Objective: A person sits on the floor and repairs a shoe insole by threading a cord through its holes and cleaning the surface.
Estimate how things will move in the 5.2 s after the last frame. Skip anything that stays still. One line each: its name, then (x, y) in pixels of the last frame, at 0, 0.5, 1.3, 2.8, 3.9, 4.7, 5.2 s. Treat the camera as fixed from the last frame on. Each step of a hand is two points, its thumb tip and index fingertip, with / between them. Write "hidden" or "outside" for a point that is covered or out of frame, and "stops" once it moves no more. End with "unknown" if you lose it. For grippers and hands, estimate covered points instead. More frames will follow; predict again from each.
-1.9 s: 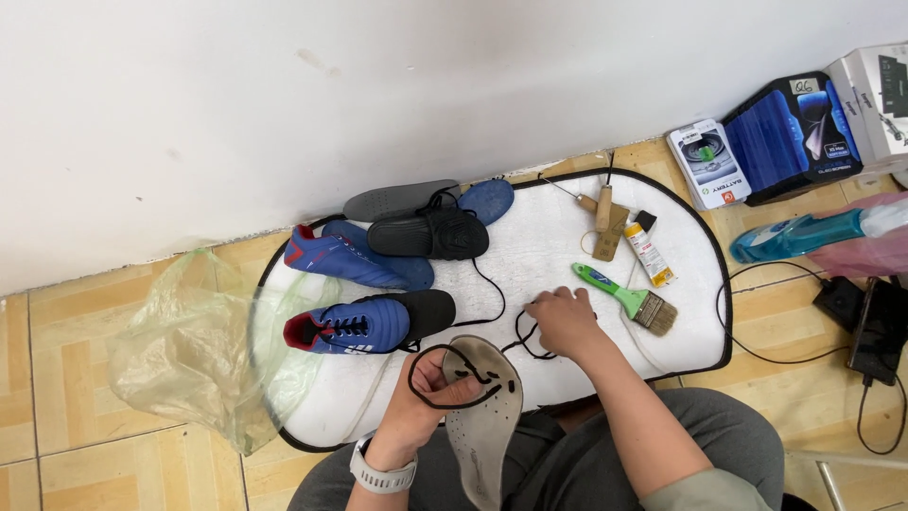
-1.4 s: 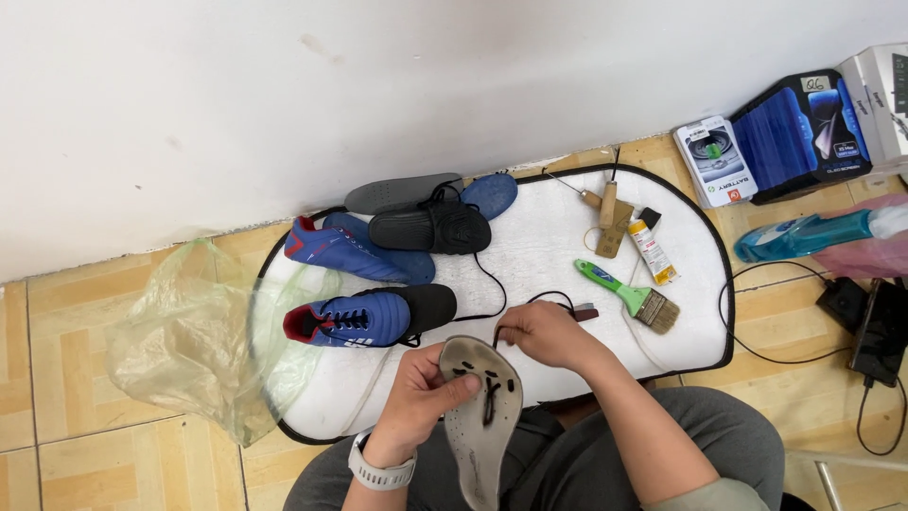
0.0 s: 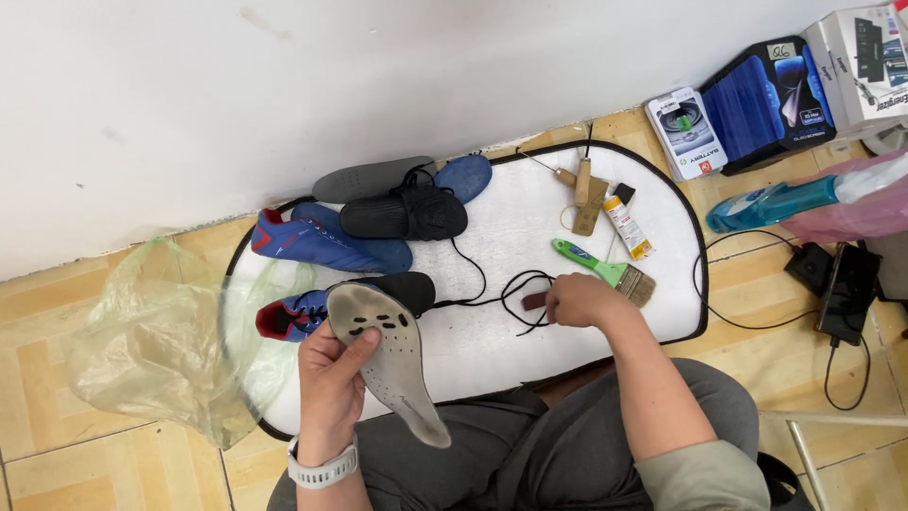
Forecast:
grey-beige perforated insole: (392, 362) (414, 356) (464, 383) (462, 384) (463, 365) (439, 329) (454, 335)
black shoelace: (522, 298) (523, 290) (496, 321) (493, 301) (474, 334) (500, 374) (456, 318)
left hand: (374, 333)/(370, 318) (404, 336)/(397, 307) (454, 350)/(458, 327) (459, 351)/(464, 328) (455, 331)/(456, 313) (409, 305)/(413, 294) (441, 320)/(434, 307)
right hand: (563, 311)/(546, 323) (538, 328)/(529, 330) (494, 331)/(487, 333) (485, 341)/(484, 344) (480, 336)/(467, 321) (503, 399)/(497, 380) (461, 342)/(475, 343)

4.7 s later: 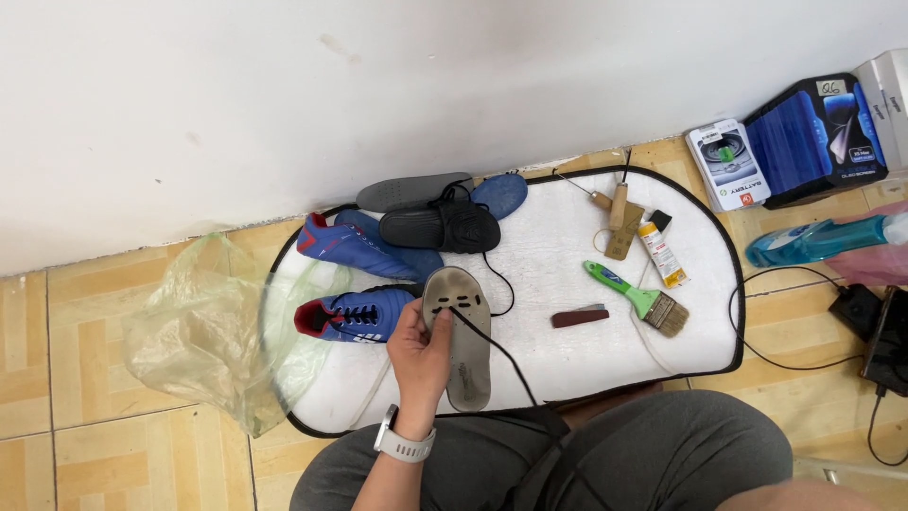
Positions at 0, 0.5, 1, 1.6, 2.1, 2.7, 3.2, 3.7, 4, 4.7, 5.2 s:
grey-beige perforated insole: (464, 338) (478, 345) (453, 326) (463, 333) (445, 326) (480, 343) (440, 319) (442, 317) (446, 318) (467, 336) (490, 348)
black shoelace: (522, 380) (482, 328) (496, 401) (469, 399) (487, 410) (481, 373) (521, 317) (526, 325) (525, 332) (497, 321) (510, 313)
left hand: (437, 312)/(441, 302) (467, 329)/(460, 316) (430, 309)/(424, 300) (439, 317)/(434, 308) (418, 314)/(414, 308) (459, 329)/(455, 318) (411, 310)/(399, 286) (416, 315)/(398, 287) (421, 310)/(410, 285) (446, 321)/(440, 292) (471, 334)/(468, 317)
right hand: (524, 405)/(518, 386) (484, 351)/(498, 354) outside (477, 465)/(514, 464) (509, 478)/(519, 452) (482, 376)/(506, 388) (604, 270)/(618, 256) outside/(536, 496) (530, 498)/(547, 496) (501, 341)/(481, 347) (496, 345)/(488, 328)

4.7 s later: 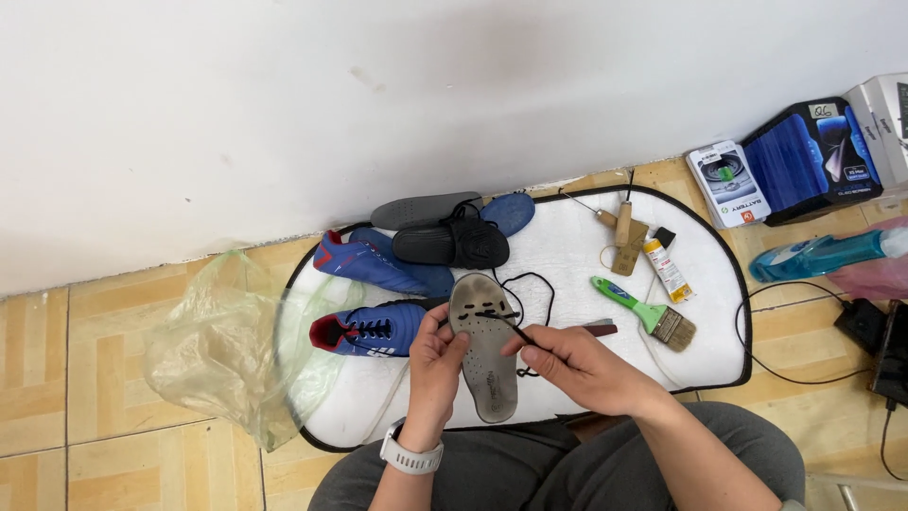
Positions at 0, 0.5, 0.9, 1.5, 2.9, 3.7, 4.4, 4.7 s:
grey-beige perforated insole: (487, 348) (509, 359) (506, 366) (507, 374) (486, 352) (486, 351) (420, 293) (450, 309)
black shoelace: (519, 331) (531, 323) (538, 327) (552, 315) (539, 304) (595, 322) (496, 410) (461, 442)
left hand: (466, 333)/(459, 305) (490, 345)/(487, 330) (490, 345)/(489, 329) (495, 348)/(495, 328) (474, 337)/(455, 316) (469, 330)/(454, 306) (393, 319)/(365, 305) (418, 326)/(395, 297)
right hand: (524, 350)/(503, 356) (518, 355)/(509, 338) (514, 349)/(515, 339) (508, 346)/(515, 350) (586, 303)/(561, 290) (642, 328)/(634, 343) unknown

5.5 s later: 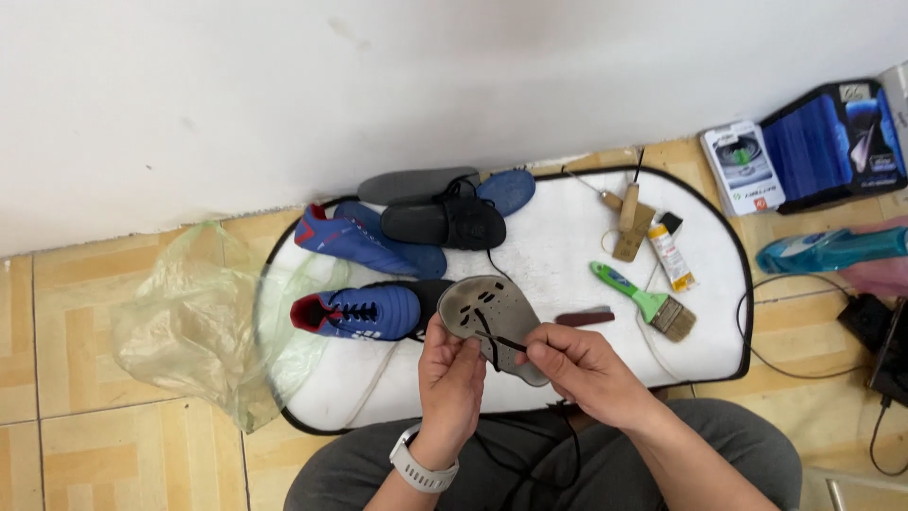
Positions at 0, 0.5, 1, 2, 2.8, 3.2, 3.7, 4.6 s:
grey-beige perforated insole: (497, 326) (510, 325) (515, 322) (521, 318) (531, 363) (542, 397) (541, 443) (530, 412)
black shoelace: (499, 349) (505, 348) (506, 339) (511, 326) (529, 383) (535, 408) (533, 326) (489, 395)
left hand: (474, 338)/(462, 301) (488, 343)/(474, 301) (490, 341)/(477, 302) (495, 344)/(490, 307) (496, 346)/(502, 314) (514, 356)/(531, 329) (511, 387)/(535, 368) (494, 369)/(512, 341)
right hand: (535, 349)/(516, 363) (509, 358)/(507, 348) (516, 346)/(516, 344) (512, 341)/(526, 360) (566, 294)/(544, 283) (516, 352)/(515, 357) (570, 299)/(574, 284) (527, 311)/(503, 292)

